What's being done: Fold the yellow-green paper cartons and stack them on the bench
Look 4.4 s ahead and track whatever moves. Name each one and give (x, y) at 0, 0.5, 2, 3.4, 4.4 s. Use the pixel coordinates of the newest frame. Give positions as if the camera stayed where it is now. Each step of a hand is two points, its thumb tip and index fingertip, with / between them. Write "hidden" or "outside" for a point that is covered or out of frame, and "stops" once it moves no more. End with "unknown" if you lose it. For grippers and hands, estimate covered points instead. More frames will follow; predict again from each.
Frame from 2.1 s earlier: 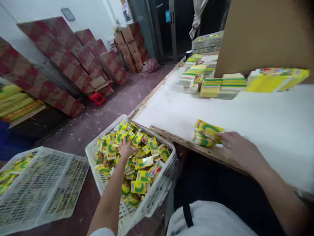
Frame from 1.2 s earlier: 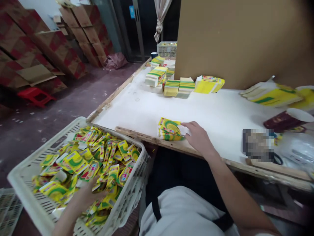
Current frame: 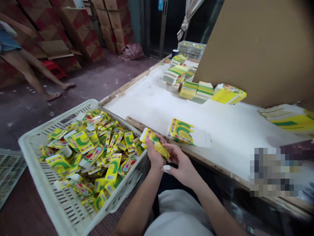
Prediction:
yellow-green paper carton: (155, 144) (176, 139) (182, 140) hidden hidden
yellow-green paper carton: (184, 130) (184, 130) (184, 130) (183, 129) (170, 140)
left hand: (146, 138)/(160, 138) (166, 136)/(167, 133) (179, 148)/(175, 134) (155, 130)/(155, 129) (161, 137)/(167, 137)
right hand: (162, 168)/(163, 148) (188, 145)/(184, 143) (190, 145)/(192, 129) (194, 144)/(188, 134) (176, 149)/(175, 145)

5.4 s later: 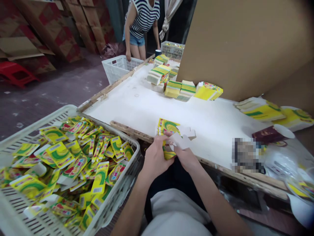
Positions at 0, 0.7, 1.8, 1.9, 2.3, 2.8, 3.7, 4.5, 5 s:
yellow-green paper carton: (170, 146) (166, 142) (129, 131) (108, 143) hidden hidden hidden hidden hidden
yellow-green paper carton: (171, 127) (171, 127) (171, 127) (171, 127) (171, 127) (168, 129) (168, 129) (154, 141) (153, 142)
left hand: (172, 156)/(169, 139) (165, 150)/(162, 137) (137, 137)/(137, 131) (107, 146)/(124, 131) (150, 135)/(147, 130) (161, 140)/(158, 134) (162, 140)/(160, 135) (151, 137)/(153, 129) (149, 137)/(151, 128)
right hand: (169, 142)/(166, 131) (174, 148)/(171, 131) (176, 141)/(180, 122) (172, 143)/(172, 127) (175, 140)/(170, 128) (177, 139)/(172, 127) (179, 138)/(175, 128) (163, 156)/(161, 142) (164, 153)/(162, 143)

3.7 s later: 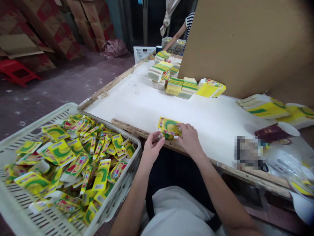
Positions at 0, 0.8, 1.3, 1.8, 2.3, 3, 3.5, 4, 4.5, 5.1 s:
yellow-green paper carton: (170, 127) (155, 139) (155, 140) (155, 140) stops
left hand: (164, 138)/(161, 133) (152, 134)/(155, 127) (150, 135)/(153, 126) (150, 135)/(151, 126) (150, 136)/(152, 126) (151, 137)/(154, 128) (149, 137)/(150, 128) (148, 136)/(148, 127) (148, 136)/(148, 127) (147, 138)/(152, 130)
right hand: (180, 136)/(176, 126) (164, 154)/(163, 140) (166, 151)/(164, 141) (164, 152)/(164, 138) (166, 152)/(165, 140) (166, 151)/(166, 140) (165, 153)/(164, 141) (166, 154)/(164, 142) (166, 155)/(164, 143) (165, 155)/(166, 141)

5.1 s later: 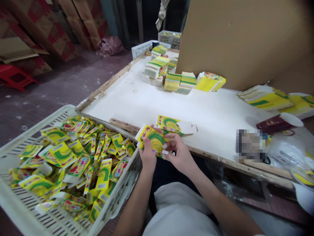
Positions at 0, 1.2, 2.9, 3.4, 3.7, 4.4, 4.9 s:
yellow-green paper carton: (153, 141) (158, 138) (161, 139) (126, 129) (42, 143) hidden hidden
right hand: (164, 153)/(165, 139) (174, 140)/(170, 142) (178, 142)/(163, 135) (172, 135)/(171, 115) (183, 129)/(177, 121) (181, 132)/(179, 121) (188, 125)/(181, 121)

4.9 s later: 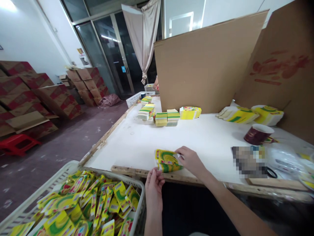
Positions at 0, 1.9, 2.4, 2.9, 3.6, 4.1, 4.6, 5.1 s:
yellow-green paper carton: (167, 158) (146, 187) (155, 180) (156, 184) (163, 178) (169, 177) (181, 180) (169, 179)
right hand: (182, 156)/(175, 154) (162, 195)/(154, 173) (162, 186)/(159, 182) (171, 179)/(164, 180) (170, 169)/(164, 159) (171, 173)/(167, 159) (178, 188)/(170, 167) (184, 182)/(179, 162)

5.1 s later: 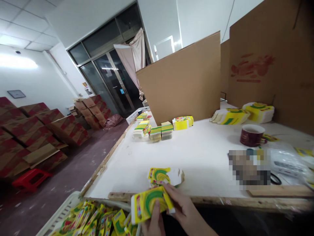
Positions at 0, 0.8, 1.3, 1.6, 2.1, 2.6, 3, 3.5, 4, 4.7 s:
yellow-green paper carton: (152, 203) (144, 210) (143, 210) (143, 208) (151, 200) (159, 198) (154, 197) outside stops
yellow-green paper carton: (164, 176) (164, 176) (164, 176) (164, 176) (164, 176) (164, 176) (164, 176) (163, 175) (142, 206) (149, 202)
left hand: (156, 200)/(147, 191) (145, 205)/(143, 196) (136, 208)/(145, 194) (134, 210)/(145, 192) (146, 196)/(144, 192) (157, 198)/(152, 192) (149, 196)/(146, 193) (125, 203)/(115, 200) (141, 201)/(142, 193) (144, 199)/(143, 199)
right hand: (169, 205)/(165, 182) (159, 220)/(151, 206) (159, 227)/(151, 212) (158, 222)/(152, 207) (167, 213)/(157, 204) (168, 210)/(161, 183) (161, 213)/(163, 178) (173, 181)/(166, 176) (160, 217)/(153, 198) (165, 201)/(161, 202)

